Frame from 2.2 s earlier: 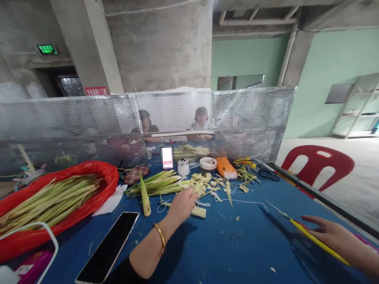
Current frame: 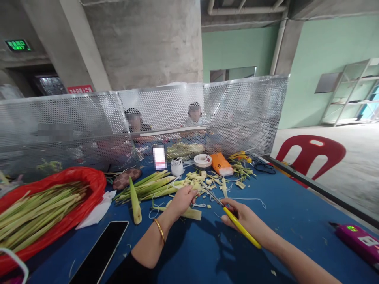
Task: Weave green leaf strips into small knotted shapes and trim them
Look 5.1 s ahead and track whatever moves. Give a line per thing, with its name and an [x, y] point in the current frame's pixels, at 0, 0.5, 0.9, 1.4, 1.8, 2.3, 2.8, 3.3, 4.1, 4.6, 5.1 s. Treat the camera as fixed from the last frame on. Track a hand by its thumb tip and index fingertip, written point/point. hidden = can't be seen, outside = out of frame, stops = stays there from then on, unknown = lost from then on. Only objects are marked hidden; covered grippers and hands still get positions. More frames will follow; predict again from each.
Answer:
scissors with yellow and red handles: [227, 211] [226, 213] [226, 213] [226, 214] [232, 208] [288, 223] [291, 235] stops
small bunch of green leaf strips: [189, 189] [190, 191] [190, 191] [189, 192] [187, 192] [179, 218] [186, 227] [183, 216] [186, 250] [198, 262] [199, 268]
left hand: [197, 190]/[198, 197] [200, 191]/[201, 199] [200, 192]/[201, 200] [201, 192]/[201, 200] [200, 188]/[200, 196] [180, 170]/[183, 174] [167, 188]/[169, 195] [161, 201]/[159, 204] [198, 217]/[200, 222] [207, 228]/[212, 236] [204, 228]/[208, 232]
right hand: [219, 216]/[217, 207] [220, 220]/[217, 206] [217, 218]/[216, 216] [218, 218]/[218, 218] [231, 210]/[228, 201] [285, 222]/[289, 226] [199, 228]/[195, 231] [203, 211]/[199, 213] [211, 198]/[209, 196] [200, 214]/[209, 221] [197, 223]/[206, 228]

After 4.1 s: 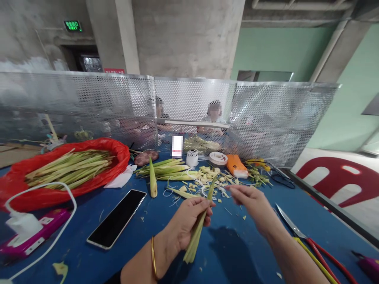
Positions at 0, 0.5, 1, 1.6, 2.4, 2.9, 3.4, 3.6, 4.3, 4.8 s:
small bunch of green leaf strips: [200, 225] [210, 236] [212, 241] [210, 241] [196, 225] [159, 197] [151, 202] [148, 202] [174, 219] [182, 222]
piece of thin white string: [262, 204] [262, 204] [262, 204] [262, 204] [262, 204] [262, 204] [262, 204] [262, 204] [246, 198] [257, 183]
left hand: [214, 200]/[214, 206] [223, 211]/[225, 221] [221, 210]/[222, 216] [219, 212]/[221, 214] [191, 190]/[193, 190] [155, 170]/[156, 169] [149, 169]/[150, 168] [147, 169]/[147, 166] [180, 184]/[182, 181] [194, 190]/[194, 190]
right hand: [228, 188]/[225, 187] [218, 198]/[225, 207] [215, 204]/[222, 211] [214, 204]/[219, 211] [193, 224]/[190, 228] [250, 192]/[271, 182] [212, 191]/[210, 191] [199, 214]/[195, 216] [256, 201]/[256, 201] [260, 183]/[260, 183]

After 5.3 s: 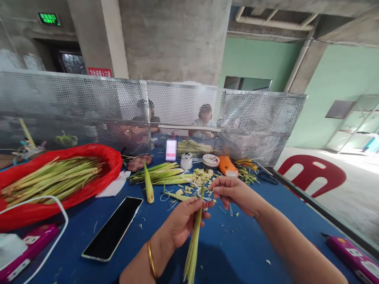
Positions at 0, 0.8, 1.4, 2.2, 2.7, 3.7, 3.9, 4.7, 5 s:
small bunch of green leaf strips: [195, 237] [203, 205] [203, 195] [216, 209] [166, 229] [164, 230] [164, 233] [167, 225] [191, 225]
piece of thin white string: [218, 202] [212, 201] [205, 200] [211, 208] [200, 209] [198, 208] [199, 208] [209, 210] [205, 207]
left hand: [206, 200]/[207, 203] [204, 208]/[205, 210] [200, 200]/[202, 203] [210, 214]/[212, 215] [199, 200]/[203, 203] [196, 199]/[200, 199] [197, 202]/[202, 202] [207, 224]/[211, 226] [207, 205]/[205, 206]
right hand: [212, 189]/[211, 190] [215, 202]/[215, 209] [207, 201]/[210, 210] [207, 205]/[211, 212] [207, 214]/[207, 227] [200, 213]/[204, 224] [204, 216]/[199, 223] [211, 201]/[213, 212] [207, 203]/[210, 213]

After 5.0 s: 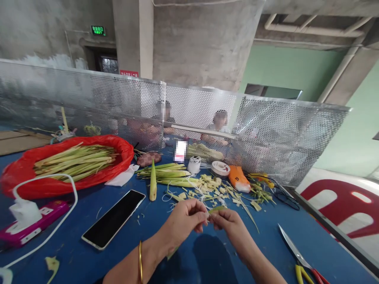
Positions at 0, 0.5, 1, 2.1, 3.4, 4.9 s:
small bunch of green leaf strips: [189, 233] [178, 249] [198, 230] [183, 258] [194, 266] [190, 281]
piece of thin white string: [208, 216] [203, 216] [203, 224] [203, 220] [208, 228] [208, 229]
left hand: [210, 215]/[207, 215] [206, 210]/[203, 212] [207, 226]/[206, 233] [210, 216]/[207, 222] [208, 223]/[208, 222] [209, 226]/[207, 230]
right hand: [210, 213]/[212, 224] [208, 223]/[204, 232] [208, 221]/[206, 235] [207, 218]/[206, 231] [207, 222]/[208, 227] [215, 233]/[213, 237]

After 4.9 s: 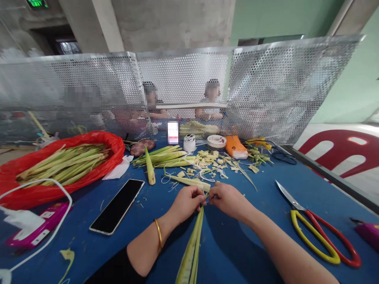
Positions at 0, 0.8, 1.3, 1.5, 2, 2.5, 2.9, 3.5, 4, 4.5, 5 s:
small bunch of green leaf strips: [194, 243] [193, 246] [193, 245] [192, 243] [192, 242] [189, 242] [183, 241] [187, 237] [189, 236] [187, 238] [189, 234]
piece of thin white string: [206, 200] [208, 201] [205, 195] [203, 195] [204, 197] [203, 203] [203, 196] [205, 194] [205, 194] [204, 192] [203, 196]
left hand: [207, 197]/[205, 200] [209, 205]/[211, 210] [210, 201]/[209, 208] [207, 197]/[207, 202] [206, 198]/[206, 197] [201, 202]/[205, 201] [201, 198]/[203, 198] [202, 195]/[201, 199] [201, 195]/[202, 198] [201, 195]/[202, 198] [198, 194]/[197, 199]
right hand: [213, 201]/[212, 205] [207, 182]/[203, 184] [206, 195]/[208, 198] [208, 197]/[209, 199] [207, 200]/[211, 205] [208, 196]/[202, 200] [209, 198]/[202, 198] [208, 193]/[206, 193] [207, 192]/[208, 194] [204, 186]/[206, 191] [204, 191]/[208, 196]

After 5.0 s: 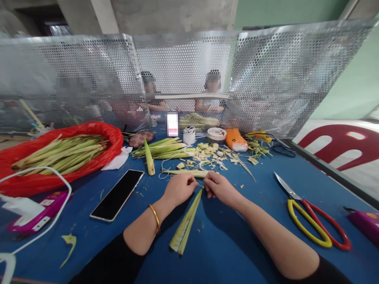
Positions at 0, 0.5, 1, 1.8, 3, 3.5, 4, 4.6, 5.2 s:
small bunch of green leaf strips: [188, 221] [190, 227] [188, 230] [188, 228] [193, 218] [193, 217] [193, 215] [191, 213] [191, 220]
left hand: [197, 184]/[195, 189] [203, 181]/[199, 187] [202, 184]/[198, 189] [203, 183]/[202, 186] [208, 185]/[204, 190] [207, 186]/[203, 190] [204, 182]/[199, 183] [203, 181]/[198, 182] [203, 186]/[199, 183]
right hand: [203, 181]/[207, 186] [203, 181]/[207, 185] [204, 185]/[207, 189] [201, 175]/[208, 183] [201, 181]/[204, 183] [201, 184]/[204, 184] [203, 173]/[204, 175] [204, 184]/[208, 189] [208, 180]/[202, 174]

